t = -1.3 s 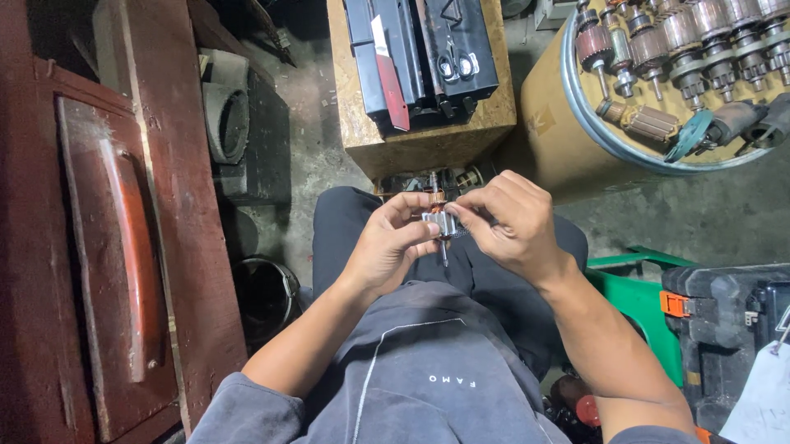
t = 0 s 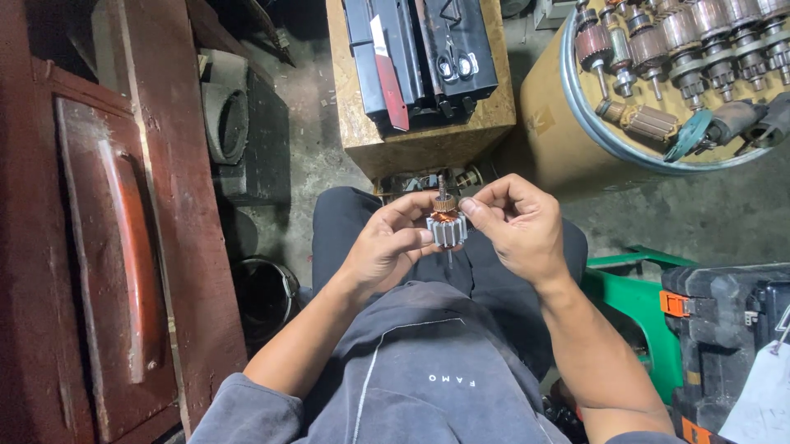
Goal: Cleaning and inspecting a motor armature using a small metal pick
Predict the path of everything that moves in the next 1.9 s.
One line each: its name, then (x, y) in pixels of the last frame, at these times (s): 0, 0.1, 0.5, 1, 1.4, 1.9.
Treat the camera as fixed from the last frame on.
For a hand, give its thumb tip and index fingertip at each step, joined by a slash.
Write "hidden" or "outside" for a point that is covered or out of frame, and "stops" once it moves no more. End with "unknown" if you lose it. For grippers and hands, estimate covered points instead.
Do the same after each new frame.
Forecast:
small motor armature with copper windings: (446, 226) (446, 226) (445, 239) (450, 215) (460, 211) (464, 216)
left hand: (436, 237)/(448, 197) (435, 238)/(448, 198) (429, 249)/(459, 209) (444, 227)/(445, 187) (445, 215)/(452, 187) (432, 204)/(436, 198)
right hand: (468, 201)/(474, 202) (469, 201)/(475, 203) (462, 215)/(459, 213) (435, 247)/(460, 202) (449, 233)/(459, 202) (463, 227)/(461, 207)

